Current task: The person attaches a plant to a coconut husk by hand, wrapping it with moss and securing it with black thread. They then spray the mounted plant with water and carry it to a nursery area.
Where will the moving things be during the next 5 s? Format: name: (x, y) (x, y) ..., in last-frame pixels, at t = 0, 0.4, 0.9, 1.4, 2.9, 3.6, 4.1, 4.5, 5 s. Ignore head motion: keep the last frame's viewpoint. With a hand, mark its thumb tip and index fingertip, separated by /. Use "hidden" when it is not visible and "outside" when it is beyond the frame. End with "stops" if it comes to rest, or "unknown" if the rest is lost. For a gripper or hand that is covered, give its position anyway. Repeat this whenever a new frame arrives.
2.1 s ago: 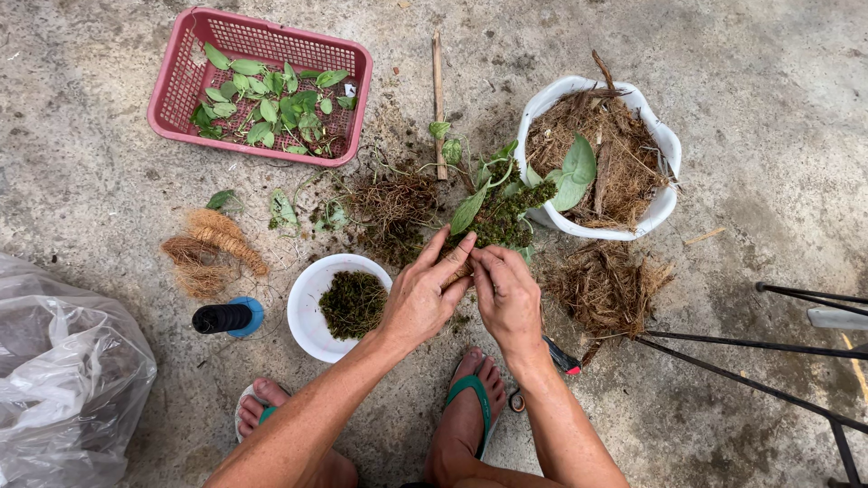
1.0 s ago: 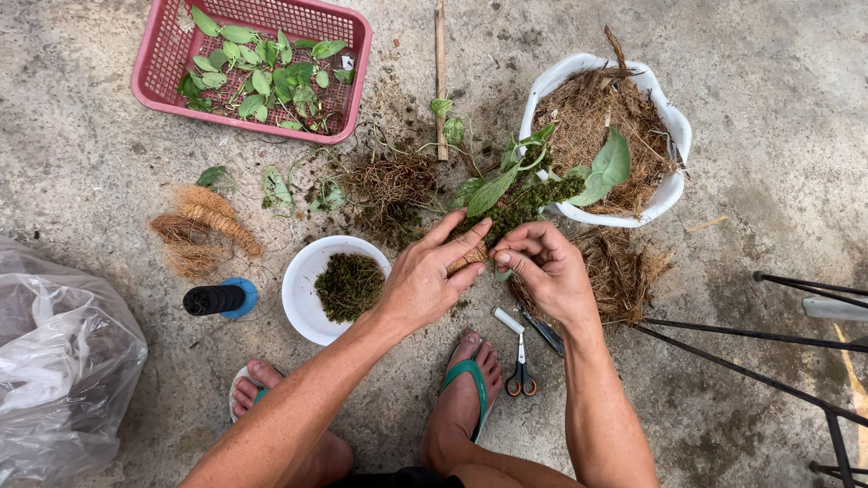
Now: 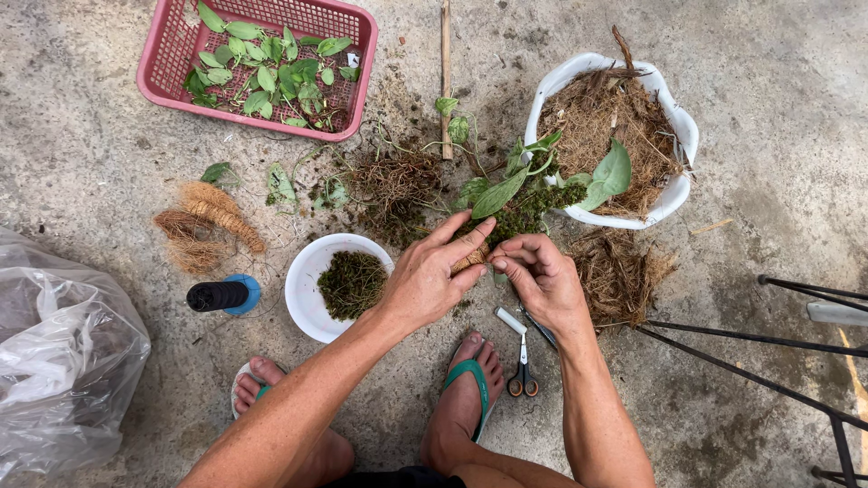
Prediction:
leafy plant on moss-covered coconut husk: (517, 214) (517, 215) (519, 216) (511, 204) (512, 192) (467, 165) (469, 176) (505, 194) (477, 193)
left hand: (483, 273)/(492, 219) (483, 273)/(492, 220) (484, 274)/(492, 220) (486, 263)/(480, 205) (478, 271)/(467, 223) (456, 256)/(438, 195) (462, 249)/(445, 189) (465, 259)/(449, 192) (464, 253)/(457, 205)
right hand: (501, 262)/(505, 248) (498, 266)/(490, 253) (501, 264)/(498, 259) (515, 281)/(513, 281) (486, 289)/(490, 316) (490, 262)/(479, 273) (490, 275)/(502, 248) (467, 256)/(490, 223) (448, 252)/(485, 221)

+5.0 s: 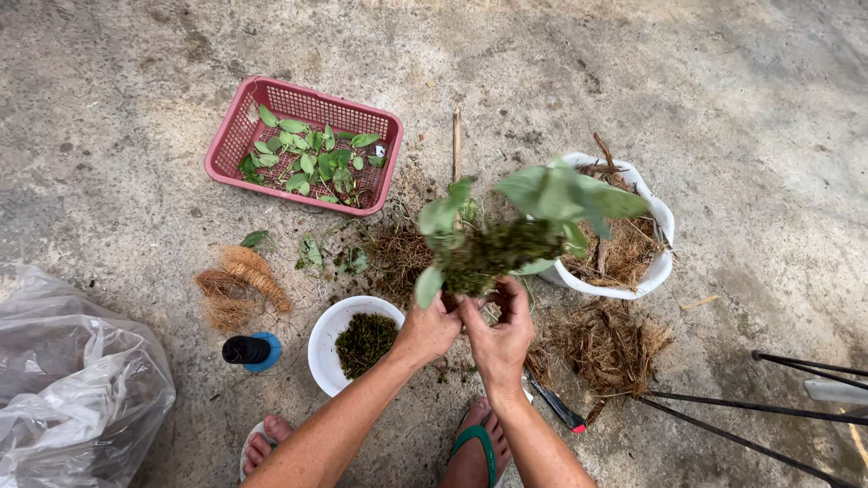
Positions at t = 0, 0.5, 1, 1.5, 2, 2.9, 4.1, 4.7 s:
leafy plant on moss-covered coconut husk: (486, 253) (420, 245) (430, 238) (322, 152) (292, 139) (289, 155) (266, 126) (306, 146)
left hand: (475, 302)/(469, 263) (443, 300)/(439, 301) (450, 294)/(452, 281) (372, 222)/(356, 210) (334, 199)/(320, 181) (325, 218)/(300, 205) (290, 164)/(275, 141) (327, 189)/(291, 167)
right hand: (461, 301)/(492, 276) (436, 314)/(456, 274) (436, 312)/(456, 277) (433, 321)/(436, 308) (371, 347)/(357, 328) (478, 344)/(478, 339) (285, 366)/(277, 336) (365, 343)/(361, 327)

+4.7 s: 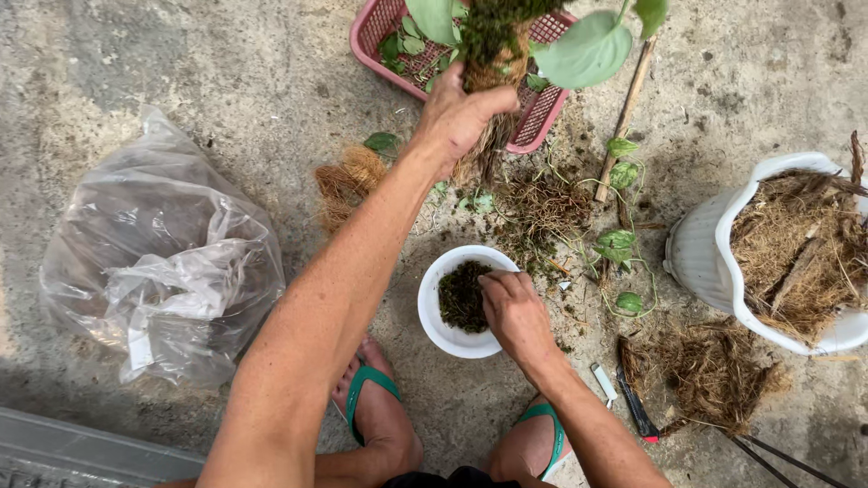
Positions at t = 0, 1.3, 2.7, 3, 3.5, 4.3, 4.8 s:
leafy plant on moss-covered coconut husk: (496, 34) (620, 129) (622, 174) (621, 178) (632, 186) (631, 193) (631, 196)
clump of green moss: (484, 287) (668, 230) hidden hidden hidden hidden hidden
left hand: (513, 112)/(458, 57) (625, 239)/(608, 194) (612, 249)/(586, 205) (610, 243)/(589, 203) (627, 249)/(606, 219) (625, 255)/(605, 228) (624, 259)/(603, 242)
right hand: (481, 299)/(480, 280) (671, 254)/(691, 230) (649, 254)/(662, 235) (649, 253)/(663, 240) (647, 260)/(657, 250) (646, 267)/(668, 260) (638, 264)/(644, 246)

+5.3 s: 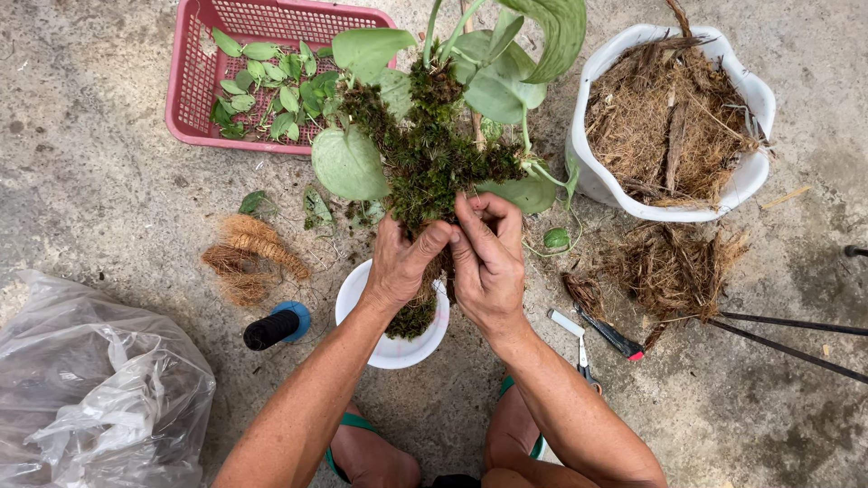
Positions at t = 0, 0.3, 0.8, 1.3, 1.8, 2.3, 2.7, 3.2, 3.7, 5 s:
leafy plant on moss-covered coconut husk: (427, 159) (415, 156) (421, 163) (421, 163) (423, 168) (426, 157) (434, 161) (408, 162) (273, 111) (319, 145)
left hand: (445, 230)/(442, 202) (440, 228)/(435, 208) (440, 225)/(438, 203) (444, 230)/(432, 202) (443, 234)/(433, 197) (453, 231)/(448, 216) (464, 236)/(444, 215) (427, 227)/(380, 208) (285, 162)/(322, 138) (294, 208)/(365, 210)
right hand: (449, 232)/(456, 199) (445, 242)/(443, 205) (452, 231)/(453, 209) (456, 232)/(451, 211) (461, 230)/(468, 221) (450, 241)/(459, 211) (452, 241)/(459, 211) (441, 241)/(446, 223) (362, 337)/(359, 328) (404, 328)/(391, 309)

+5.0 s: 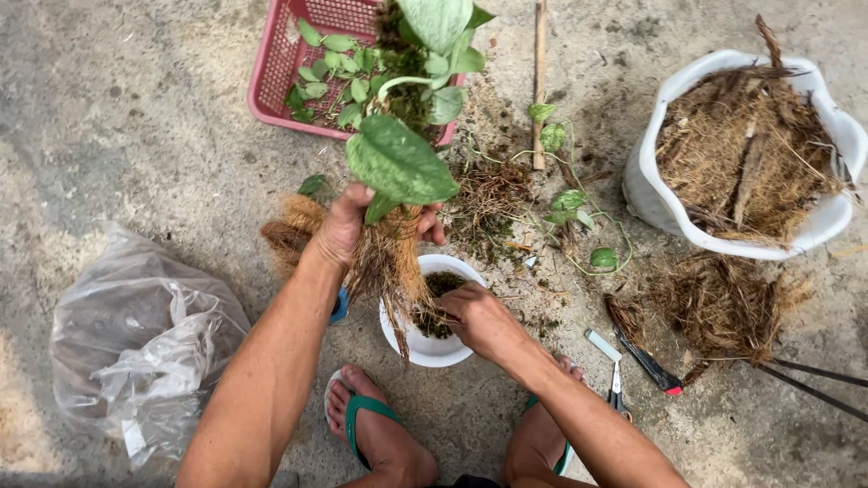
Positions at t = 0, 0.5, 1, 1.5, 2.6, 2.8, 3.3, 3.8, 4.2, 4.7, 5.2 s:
leafy plant on moss-covered coconut husk: (400, 136) (399, 181) (420, 193) (438, 222) (434, 232) (428, 226) (436, 223) (442, 227) (468, 216) (478, 183) (491, 177)
clump of green moss: (441, 305) (463, 299) (477, 295) (497, 305) hidden hidden hidden hidden hidden hidden hidden
left hand: (371, 193)/(433, 202) (375, 207)/(440, 223) (394, 251)/(451, 239) (375, 254)/(416, 228) (376, 262)/(418, 218) (365, 265)/(400, 225) (368, 279)/(404, 231) (377, 276)/(414, 225) (426, 285)/(466, 232) (468, 252)/(435, 193) (508, 249)/(501, 194)
right hand: (450, 323)/(440, 304) (482, 310)/(472, 281) (509, 293)/(492, 271) (499, 274)/(497, 251) (496, 293)/(509, 264) (496, 297)/(509, 257) (524, 275)/(522, 237) (516, 289)/(525, 248) (513, 284)/(514, 262) (505, 279)/(517, 246) (511, 245)/(508, 223)

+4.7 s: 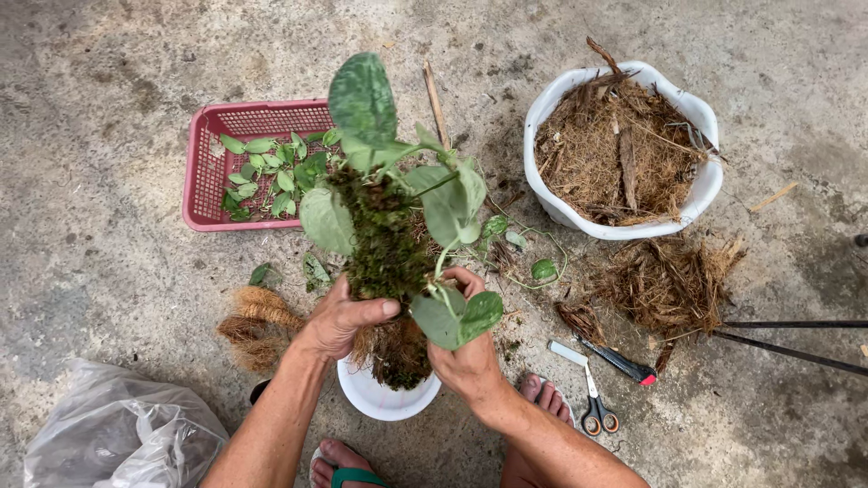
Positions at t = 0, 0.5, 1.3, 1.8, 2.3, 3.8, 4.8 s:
leafy plant on moss-covered coconut husk: (387, 244) (396, 236) (389, 234) (367, 229) (255, 194) (383, 215) (501, 279)
black thread spool with blue base: (260, 393) (260, 393) (260, 393) (260, 393) (260, 393) (439, 337) (479, 238)
left hand: (389, 305)/(364, 260) (415, 294)/(408, 248) (404, 287)/(397, 256) (383, 276)/(354, 236) (290, 244)/(269, 200) (391, 281)/(422, 246) (490, 337)/(466, 298)
right hand: (426, 321)/(427, 290) (434, 289)/(428, 271) (424, 288)/(414, 278) (425, 287)/(420, 269) (355, 407)/(350, 404) (486, 312)/(456, 274) (475, 276)/(489, 186)

